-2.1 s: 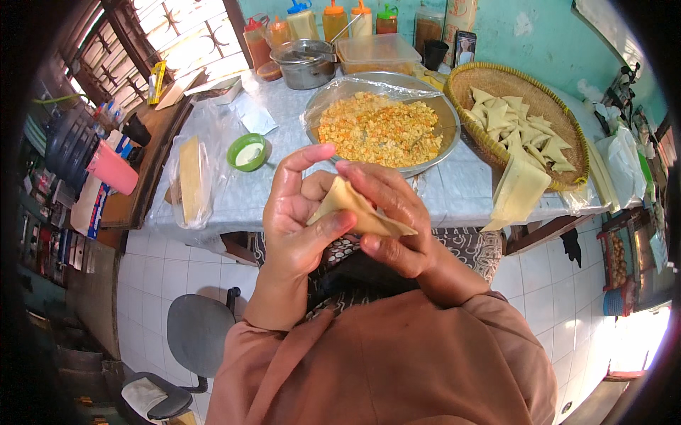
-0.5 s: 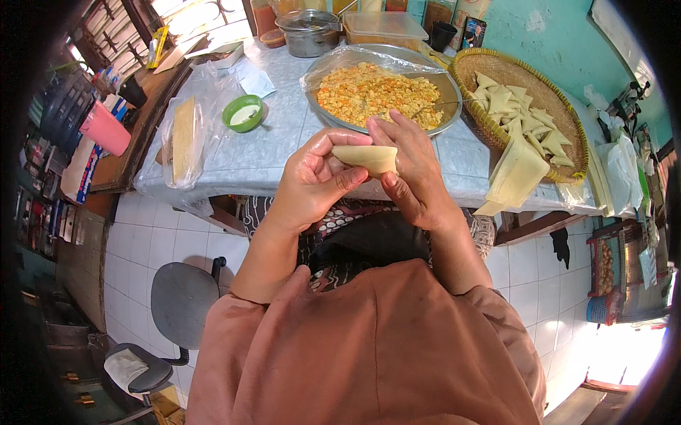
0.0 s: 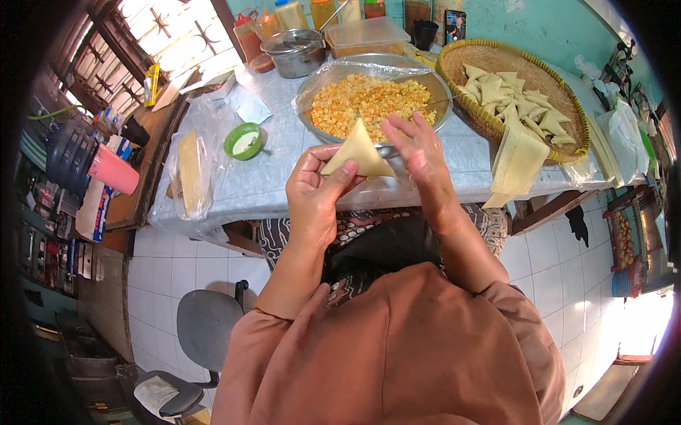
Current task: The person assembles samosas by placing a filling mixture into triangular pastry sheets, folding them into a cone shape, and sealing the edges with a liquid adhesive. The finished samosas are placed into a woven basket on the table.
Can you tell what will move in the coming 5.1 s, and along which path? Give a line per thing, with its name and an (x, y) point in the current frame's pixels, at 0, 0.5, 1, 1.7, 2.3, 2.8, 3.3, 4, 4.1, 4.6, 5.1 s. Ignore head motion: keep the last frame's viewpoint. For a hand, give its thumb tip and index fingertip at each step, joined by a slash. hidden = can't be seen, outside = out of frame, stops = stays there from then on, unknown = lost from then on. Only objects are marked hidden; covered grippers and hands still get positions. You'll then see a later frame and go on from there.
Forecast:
folded triangular samosa: (359, 154) (340, 147) (347, 159) (467, 154) hidden hidden hidden hidden hidden hidden hidden
pastry sheet samosa wrapper: (520, 159) (520, 159) (520, 159) (520, 163) (520, 166) (526, 168) (417, 223) (332, 162) (333, 162) (373, 181) (394, 166)
left hand: (352, 162)/(345, 150) (338, 156)/(326, 143) (347, 170)/(338, 154) (370, 186)/(360, 149) (371, 165)/(376, 151) (416, 184)/(425, 178) (379, 138)/(449, 162) (281, 137)/(278, 114) (284, 137)/(281, 115) (326, 199)/(372, 137) (341, 177)/(369, 138)
right hand: (402, 158)/(385, 131) (371, 183)/(378, 145) (371, 186)/(369, 152) (489, 136)/(474, 112) (543, 181)/(545, 170) (535, 178)/(531, 163) (438, 263)/(414, 241) (433, 187)/(417, 179) (434, 187)/(418, 177) (405, 167)/(379, 147) (416, 165)/(407, 135)

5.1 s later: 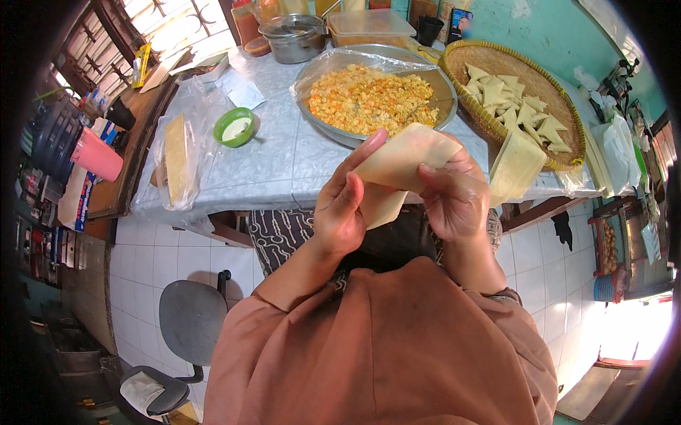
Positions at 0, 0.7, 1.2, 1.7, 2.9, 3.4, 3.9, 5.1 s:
pastry sheet samosa wrapper: (402, 165) (381, 186) (373, 183) (375, 185) (355, 86) (331, 39) (334, 43) (329, 47)
metal filling spoon: (433, 102) (433, 102) (433, 102) (433, 102) hidden (405, 107) (402, 104) (377, 116)
left hand: (348, 175)/(376, 134) (337, 143)/(394, 140) (346, 149)/(378, 135) (348, 155)/(366, 133) (364, 113)/(374, 83) (343, 47)/(341, 33) (345, 54)/(342, 37) (339, 57)/(335, 41)
right hand: (426, 166)/(416, 133) (402, 203)/(400, 195) (390, 212)/(384, 203) (395, 196)/(409, 145) (449, 107)/(439, 101) (444, 122)/(444, 121) (445, 118)/(429, 121) (416, 128)/(407, 130)

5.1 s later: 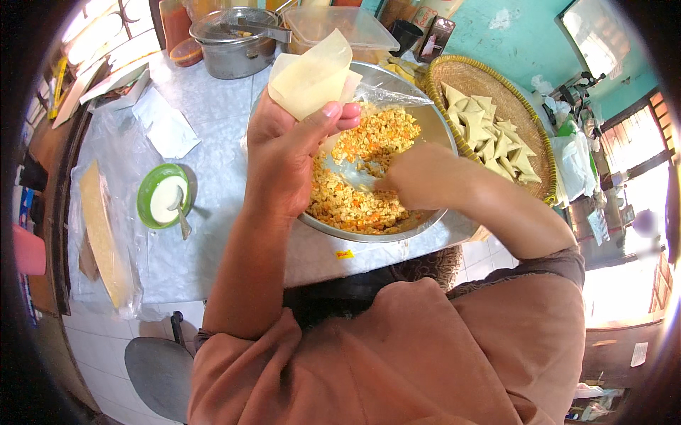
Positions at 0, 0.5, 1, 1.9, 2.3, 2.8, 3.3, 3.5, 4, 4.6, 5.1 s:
pastry sheet samosa wrapper: (312, 80) (317, 83) (322, 86) (346, 98) (345, 100) (354, 106) (335, 99) (338, 97) (334, 93) (337, 89) (343, 95)
metal filling spoon: (367, 182) (397, 179) (404, 176) (396, 158) (389, 165) (437, 98) (359, 61) (354, 67) (367, 72) (390, 165) (401, 158)
right hand: (406, 186)/(390, 182) (429, 197)/(431, 192) (432, 186)/(433, 181) (423, 160)/(419, 155) (417, 160)/(404, 156) (478, 86)/(473, 85) (423, 61)/(421, 53) (427, 70)/(416, 56) (451, 68)/(435, 52) (425, 168)/(412, 160) (443, 149)/(427, 144)

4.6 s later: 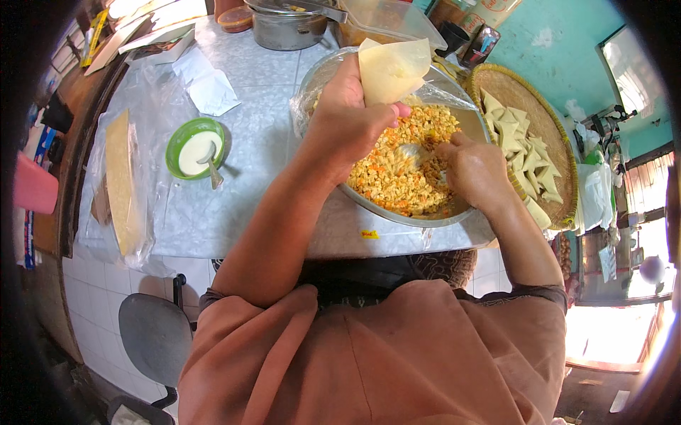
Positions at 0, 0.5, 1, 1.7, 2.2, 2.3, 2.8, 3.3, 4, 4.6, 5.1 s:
pastry sheet samosa wrapper: (393, 70) (397, 77) (397, 87) (397, 79) (396, 80) (395, 79) (389, 74) (378, 61) (378, 56) (392, 79) (391, 76)
metal filling spoon: (426, 156) (438, 152) (427, 69) (425, 71) (430, 68) (425, 67) (435, 54) (400, 127) (410, 160) (424, 61) (433, 62)
left hand: (403, 109)/(395, 63) (405, 116)/(402, 71) (399, 117)/(399, 73) (404, 107)/(396, 69) (401, 112)/(395, 60) (404, 109)/(396, 61) (402, 88)/(398, 69) (382, 64)/(382, 55) (397, 88)/(384, 51) (395, 111)/(394, 64) (401, 103)/(400, 66)
right hand: (459, 165)/(447, 156) (479, 150)/(464, 143) (490, 90)/(474, 72) (499, 101)/(484, 80) (495, 101)/(482, 80) (495, 101)/(482, 81) (512, 91)/(497, 73) (437, 139)/(425, 128) (446, 159)/(428, 154) (490, 88)/(472, 67) (501, 93)/(487, 70)

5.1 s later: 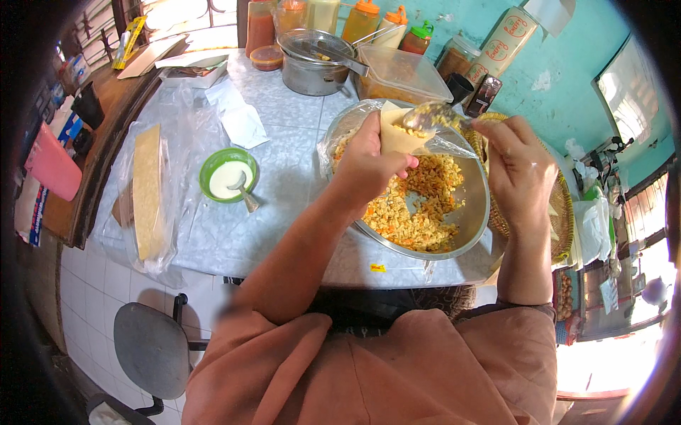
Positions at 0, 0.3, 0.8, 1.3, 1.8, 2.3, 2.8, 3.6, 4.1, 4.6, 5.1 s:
pastry sheet samosa wrapper: (403, 130) (408, 128) (422, 140) (431, 290) (439, 335) (440, 333) (438, 321) (463, 332) (460, 327) (452, 339) (452, 327)
metal filling spoon: (438, 117) (437, 118) (451, 192) stops
left hand: (411, 153)/(411, 121) (414, 138)/(414, 122) (426, 154)/(427, 135) (435, 309)/(439, 268) (448, 346)/(451, 313) (443, 339)/(441, 313) (443, 332)/(438, 301) (459, 345)/(462, 329) (447, 330)/(455, 312) (436, 324)/(451, 314) (416, 301)/(437, 301)
right hand: (493, 143)/(481, 125) (484, 142)/(472, 128) (485, 191)/(483, 165) (446, 329)/(448, 292) (441, 361)/(443, 326) (449, 359)/(449, 330) (478, 367)/(488, 337) (466, 350)/(448, 292) (458, 329)/(449, 299) (448, 338)/(441, 315) (430, 333)/(429, 312)

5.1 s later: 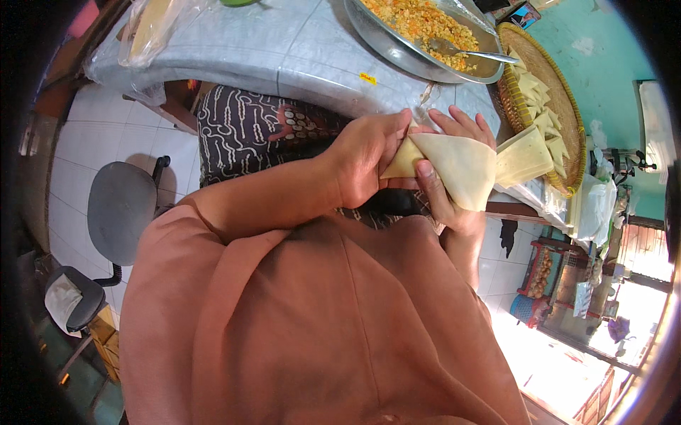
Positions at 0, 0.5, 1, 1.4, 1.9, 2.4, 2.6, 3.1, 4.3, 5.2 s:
pastry sheet samosa wrapper: (445, 166) (440, 164) (456, 148) (437, 175) (418, 144) (398, 140) (400, 139) (396, 152) (434, 124) (414, 119)
left hand: (407, 110)/(431, 134) (407, 104)/(434, 140) (418, 99)/(440, 163) (456, 174)/(449, 192) (419, 113)/(429, 130) (405, 105)/(418, 118) (403, 106)/(415, 120) (414, 119)/(426, 132) (422, 123)/(438, 121) (427, 133)/(433, 122)
right hand: (416, 163)/(419, 131) (416, 173)/(416, 132) (475, 157)/(429, 142) (426, 202)/(397, 157) (439, 186)/(438, 166) (404, 148)/(405, 130) (405, 151)/(403, 133) (410, 153)/(409, 137) (456, 142)/(454, 121) (395, 153)/(434, 103)

